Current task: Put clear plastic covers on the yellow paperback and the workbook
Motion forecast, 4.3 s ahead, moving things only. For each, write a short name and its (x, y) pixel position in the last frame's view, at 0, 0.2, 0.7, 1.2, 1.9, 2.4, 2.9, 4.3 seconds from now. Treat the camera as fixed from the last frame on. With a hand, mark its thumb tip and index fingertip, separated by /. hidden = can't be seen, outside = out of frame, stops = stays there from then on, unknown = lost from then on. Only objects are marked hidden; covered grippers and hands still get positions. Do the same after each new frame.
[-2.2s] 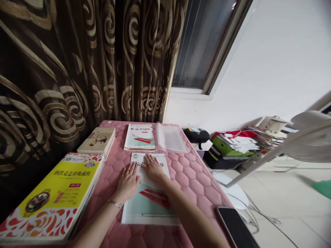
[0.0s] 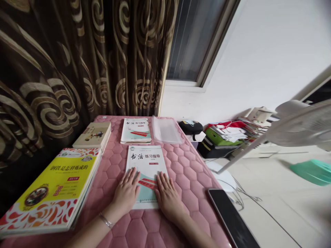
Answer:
white and teal calligraphy workbook: (147, 175) (147, 175) (146, 176) (147, 176) (148, 176) (147, 177) (146, 178) (142, 169)
left hand: (138, 185)/(140, 173) (124, 186)/(127, 178) (122, 189)/(123, 185) (120, 187)/(120, 187) (123, 188)/(124, 189) (120, 190)/(124, 186) (148, 193)/(150, 177) (155, 202)/(159, 197)
right hand: (155, 189)/(156, 176) (157, 189)/(158, 177) (171, 187)/(168, 184) (170, 184)/(169, 188) (172, 186)/(171, 192) (172, 186)/(171, 192) (170, 185)/(170, 193) (158, 181)/(152, 179)

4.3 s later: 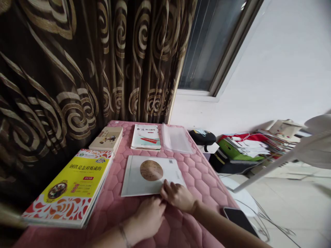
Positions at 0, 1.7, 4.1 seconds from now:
white and teal calligraphy workbook: (153, 176) (157, 186) (156, 213)
left hand: (163, 211)/(168, 208) (129, 191)/(136, 192) (154, 237)/(157, 230)
right hand: (167, 190)/(161, 187) (186, 201)/(179, 202) (173, 221)/(167, 201)

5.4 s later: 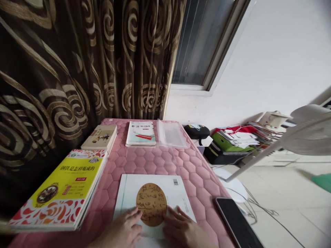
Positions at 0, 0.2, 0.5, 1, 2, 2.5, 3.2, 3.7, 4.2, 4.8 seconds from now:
white and teal calligraphy workbook: (153, 208) (153, 208) (153, 210) (153, 210) (154, 204) (154, 203) (155, 197) (155, 201) stops
right hand: (172, 239)/(160, 235) (170, 228)/(165, 236) (170, 206)/(169, 212) (172, 183)/(173, 190) (133, 195)/(133, 176) (133, 196)/(134, 177) (134, 186)/(134, 170) (128, 197)/(131, 176) (125, 198)/(124, 177) (129, 196)/(123, 179)

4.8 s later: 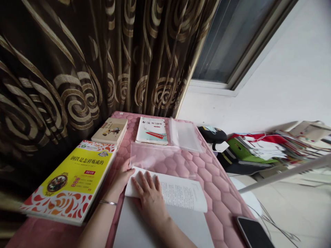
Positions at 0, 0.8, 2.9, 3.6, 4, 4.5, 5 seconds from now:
left hand: (137, 170)/(136, 157) (137, 170)/(137, 158) (135, 169)/(133, 162) (135, 167)/(132, 162) (136, 164)/(132, 163) (136, 163)/(133, 163) (136, 163)/(133, 158)

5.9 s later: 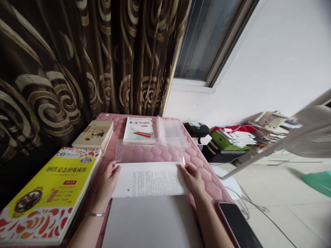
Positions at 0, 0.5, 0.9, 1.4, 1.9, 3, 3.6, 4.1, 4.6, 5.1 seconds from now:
white and teal calligraphy workbook: (151, 201) (150, 198) (151, 197) (151, 197) (150, 197) (150, 195) stops
clear plastic book cover: (149, 153) (149, 152) (149, 152) (149, 151) (149, 150) (150, 148) stops

